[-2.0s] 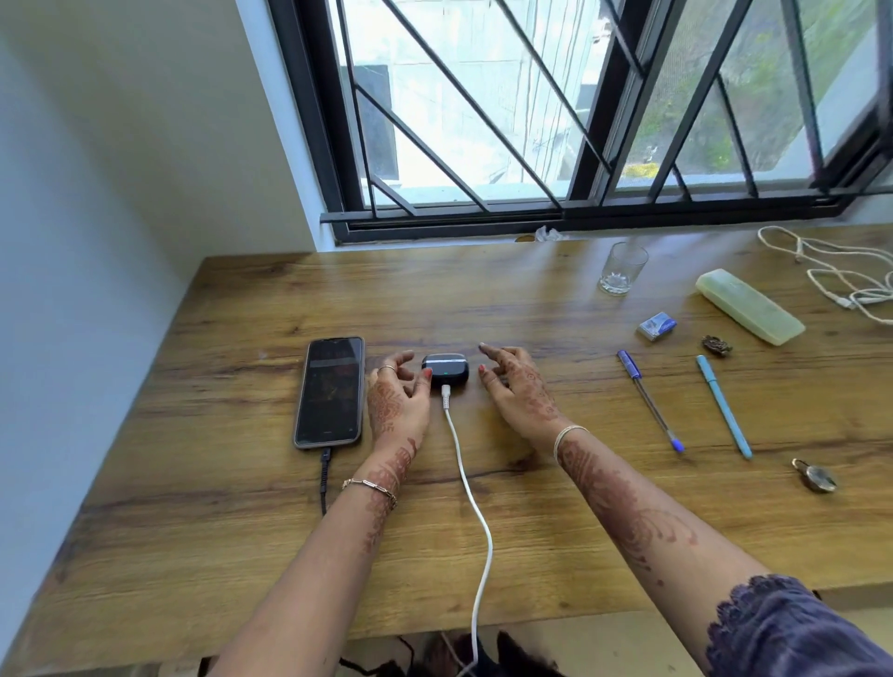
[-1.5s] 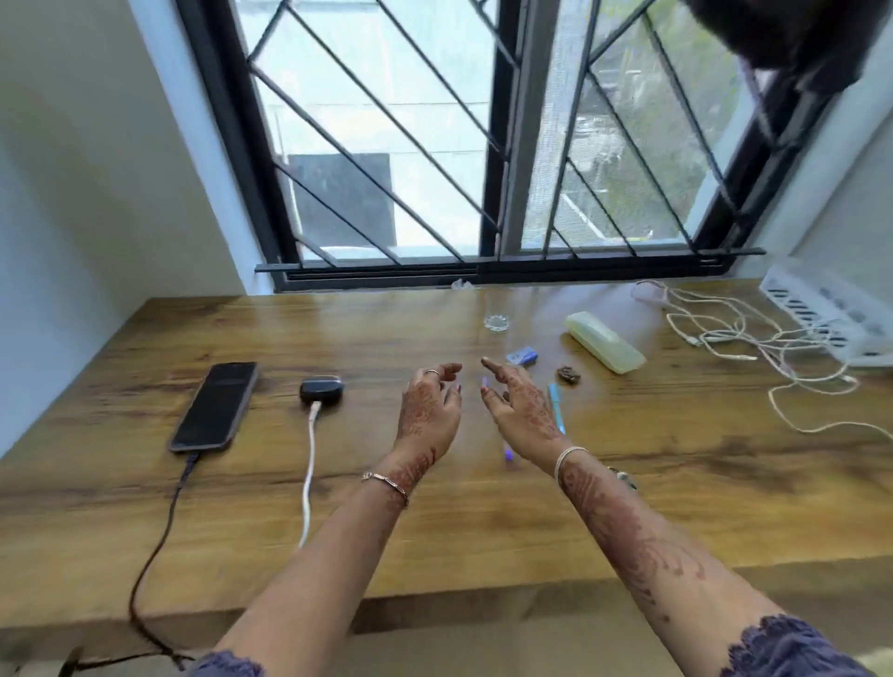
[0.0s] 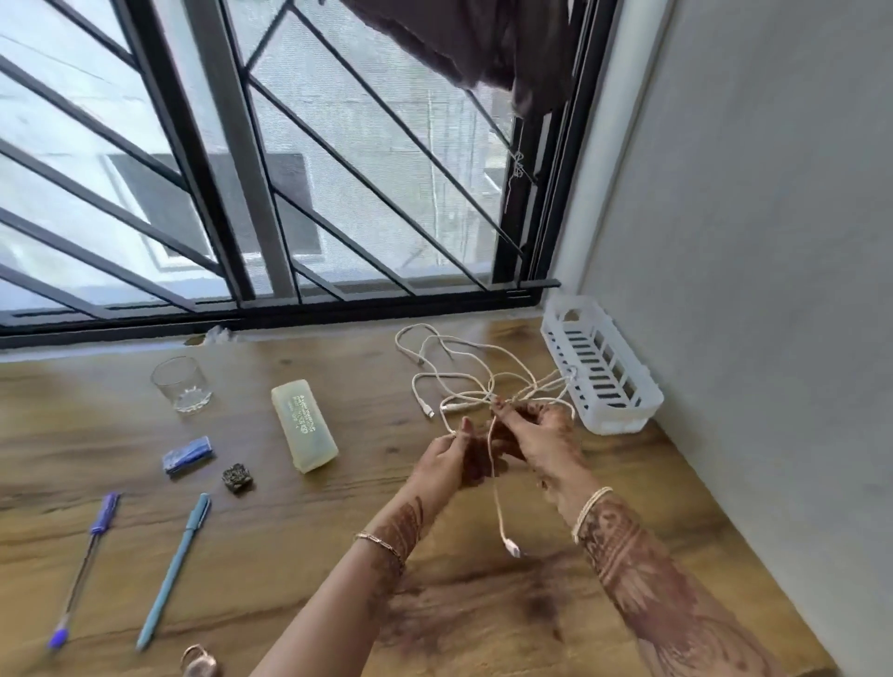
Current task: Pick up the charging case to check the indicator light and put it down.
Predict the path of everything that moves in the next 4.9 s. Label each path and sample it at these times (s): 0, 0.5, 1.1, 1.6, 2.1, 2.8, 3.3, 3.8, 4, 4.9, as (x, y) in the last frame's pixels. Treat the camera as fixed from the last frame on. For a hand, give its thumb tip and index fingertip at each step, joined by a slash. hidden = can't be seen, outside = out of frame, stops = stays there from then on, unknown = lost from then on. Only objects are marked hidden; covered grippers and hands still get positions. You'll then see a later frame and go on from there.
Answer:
thin white charging cable: (493, 433) (503, 405) (463, 321) (442, 322) (451, 325) (449, 284) (456, 286) (457, 286) (446, 272) (466, 285)
left hand: (474, 419)/(500, 446) (473, 406)/(487, 420) (426, 309)/(445, 332) (405, 283)/(436, 284) (436, 305)/(454, 318) (436, 289)/(458, 297) (444, 295)/(465, 290) (442, 307)/(471, 299) (425, 264)/(453, 276) (438, 284)/(452, 309)
right hand: (491, 399)/(494, 413) (494, 364)/(500, 366) (456, 294)/(462, 299) (430, 340)/(436, 356) (432, 317)/(456, 342) (426, 255)/(443, 279) (428, 263)/(440, 286) (432, 252)/(444, 278) (432, 259)/(445, 290) (458, 277)/(464, 301)

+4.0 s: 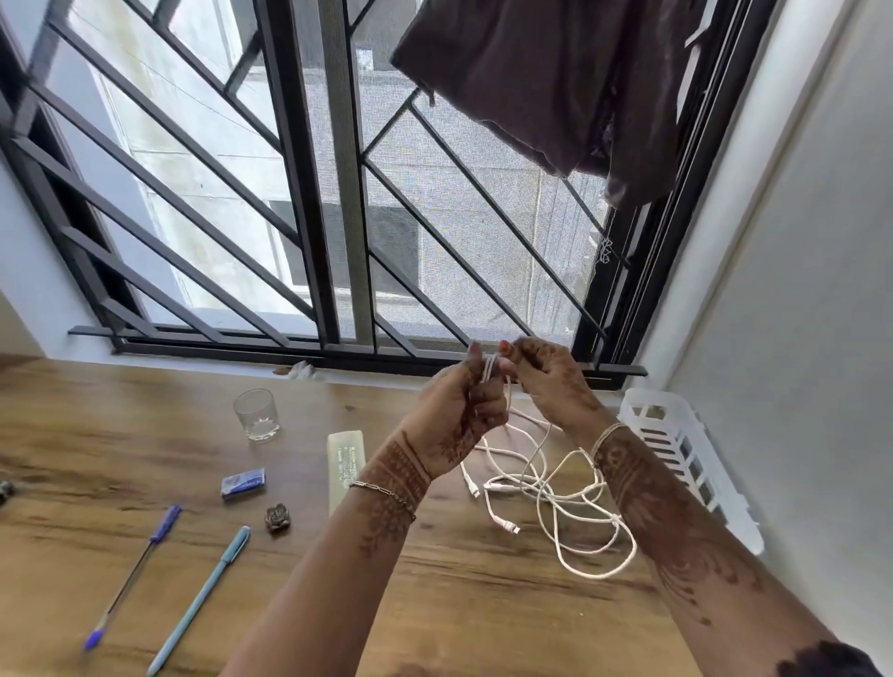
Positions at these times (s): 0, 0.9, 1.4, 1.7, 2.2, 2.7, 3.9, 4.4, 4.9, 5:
thin white charging cable: (493, 371) (513, 384) (498, 377) (483, 376) (503, 387) (485, 375) (495, 382) (477, 374) (510, 411) (513, 417)
left hand: (484, 350)/(510, 367) (500, 367)/(509, 397) (477, 339)/(493, 359) (464, 326)/(479, 344) (498, 366)/(515, 402) (465, 328)/(484, 345) (475, 354)/(470, 385) (455, 333)/(472, 342) (501, 395)/(518, 434) (504, 390)/(521, 438)
right hand: (495, 343)/(505, 376) (520, 365)/(521, 392) (509, 366)/(507, 392) (489, 391)/(494, 417) (495, 364)/(507, 373) (496, 384)/(485, 395) (539, 415)/(550, 452) unknown

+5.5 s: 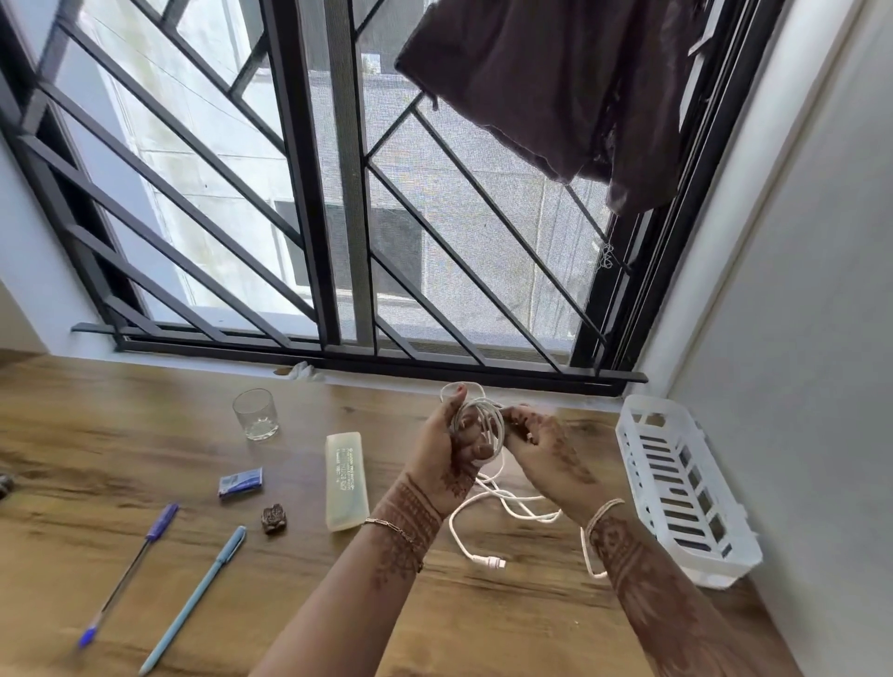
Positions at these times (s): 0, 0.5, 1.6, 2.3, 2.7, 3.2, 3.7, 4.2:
thin white charging cable: (480, 426) (487, 439) (488, 440) (491, 450) (490, 451) (489, 443) (494, 438) (593, 445)
left hand: (470, 388)/(479, 432) (481, 395)/(465, 429) (470, 401)/(475, 423) (472, 421)/(481, 424) (495, 423)/(490, 433) (490, 411)/(492, 420) (493, 407)/(502, 415) (585, 443)/(582, 443)
right hand: (491, 426)/(479, 423) (504, 442)/(489, 434) (496, 440)/(497, 422) (518, 411)/(519, 420) (503, 419)/(500, 431) (490, 439)/(487, 433) (504, 430)/(508, 424) (611, 429)/(605, 434)

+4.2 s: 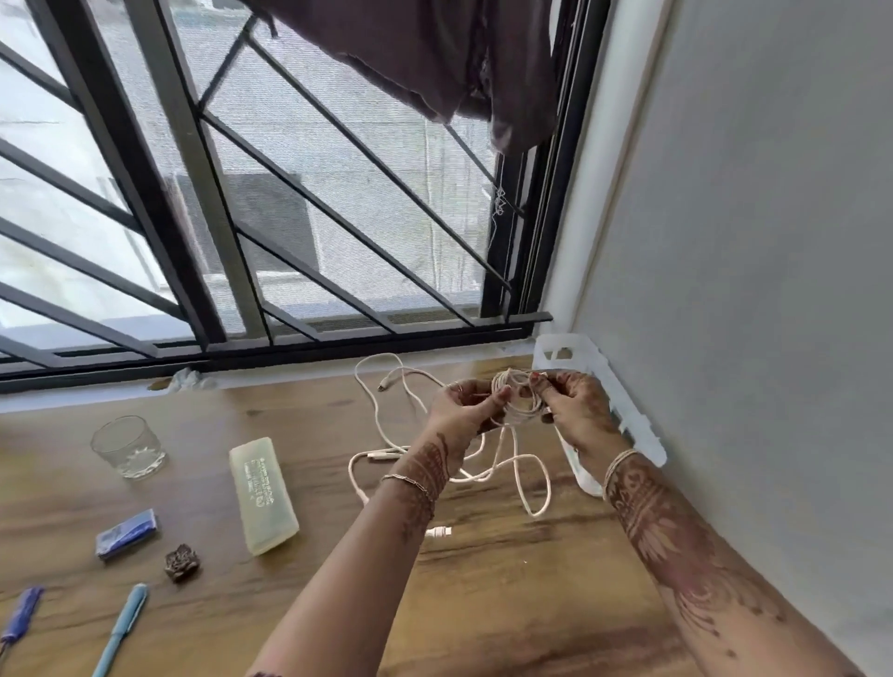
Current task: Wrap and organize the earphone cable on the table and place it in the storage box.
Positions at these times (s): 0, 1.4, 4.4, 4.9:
thin white charging cable: (518, 395) (562, 363) (577, 385) (577, 385)
thick white charging cable: (495, 470) (495, 470) (427, 441) (420, 432)
left hand: (510, 395)/(507, 395) (525, 372)/(529, 364) (432, 413)/(451, 414) (425, 420)/(455, 445)
right hand: (531, 375)/(526, 382) (569, 359)/(560, 362) (429, 443)/(422, 443) (426, 418)/(438, 424)

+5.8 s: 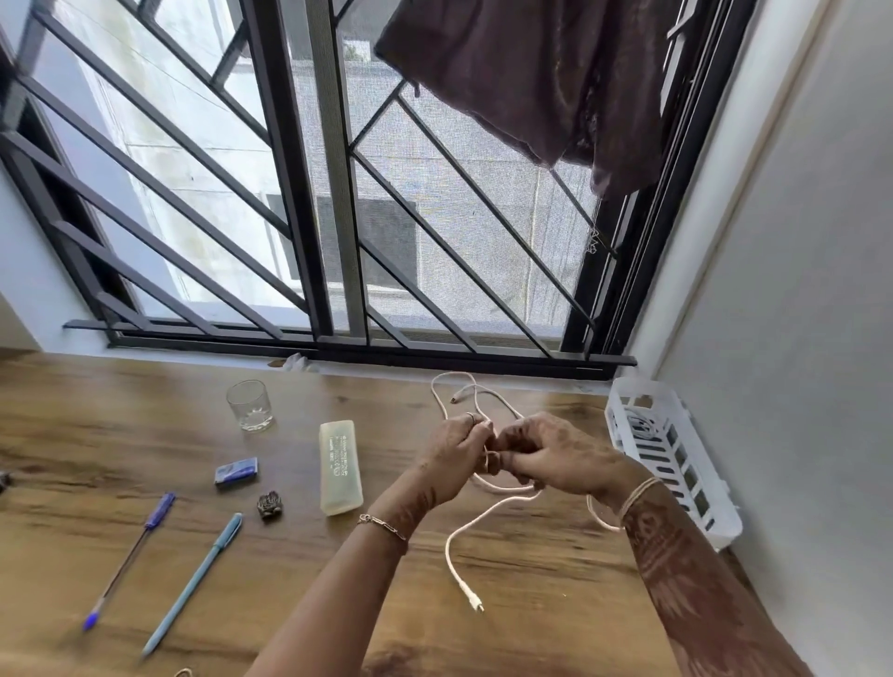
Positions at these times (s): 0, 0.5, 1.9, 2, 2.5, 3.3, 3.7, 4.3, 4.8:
thick white charging cable: (491, 458) (487, 450) (484, 457) (480, 471) (491, 453) (478, 438) (476, 440) (474, 441) (488, 463)
left hand: (483, 422)/(490, 450) (484, 409)/(481, 445) (478, 423)/(470, 464) (475, 425)/(474, 464) (481, 428)/(476, 466) (469, 398)/(489, 423) (471, 400)/(485, 441) (463, 399)/(488, 421) (490, 424)/(498, 484)
right hand: (490, 460)/(493, 472) (513, 460)/(497, 461) (502, 457)/(504, 464) (475, 478)/(479, 479) (514, 415)/(512, 424) (481, 437)/(494, 462) (475, 406)/(493, 429) (472, 478)/(462, 496) (489, 427)/(498, 436)

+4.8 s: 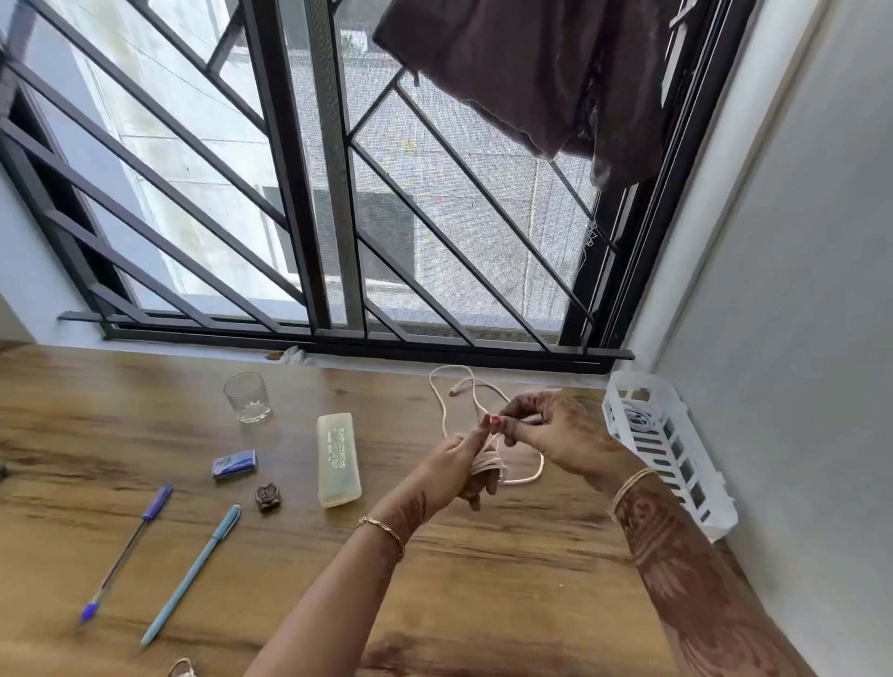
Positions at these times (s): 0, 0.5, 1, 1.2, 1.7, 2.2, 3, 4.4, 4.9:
thick white charging cable: (487, 455) (466, 445) (466, 431) (460, 438) (465, 439) (478, 429) (474, 426) (504, 432) (629, 435)
left hand: (489, 416)/(497, 476) (463, 401)/(471, 437) (463, 393)/(460, 432) (461, 394)/(467, 433) (472, 399)/(489, 436) (487, 394)/(486, 424) (455, 402)/(469, 418) (490, 403)/(496, 418) (622, 415)/(624, 423)
right hand: (488, 420)/(497, 428) (477, 424)/(465, 434) (481, 449)/(461, 434) (472, 445)/(456, 435) (462, 450)/(470, 433) (471, 434)/(481, 424) (465, 438)/(480, 413) (504, 428)/(510, 422) (639, 417)/(640, 409)

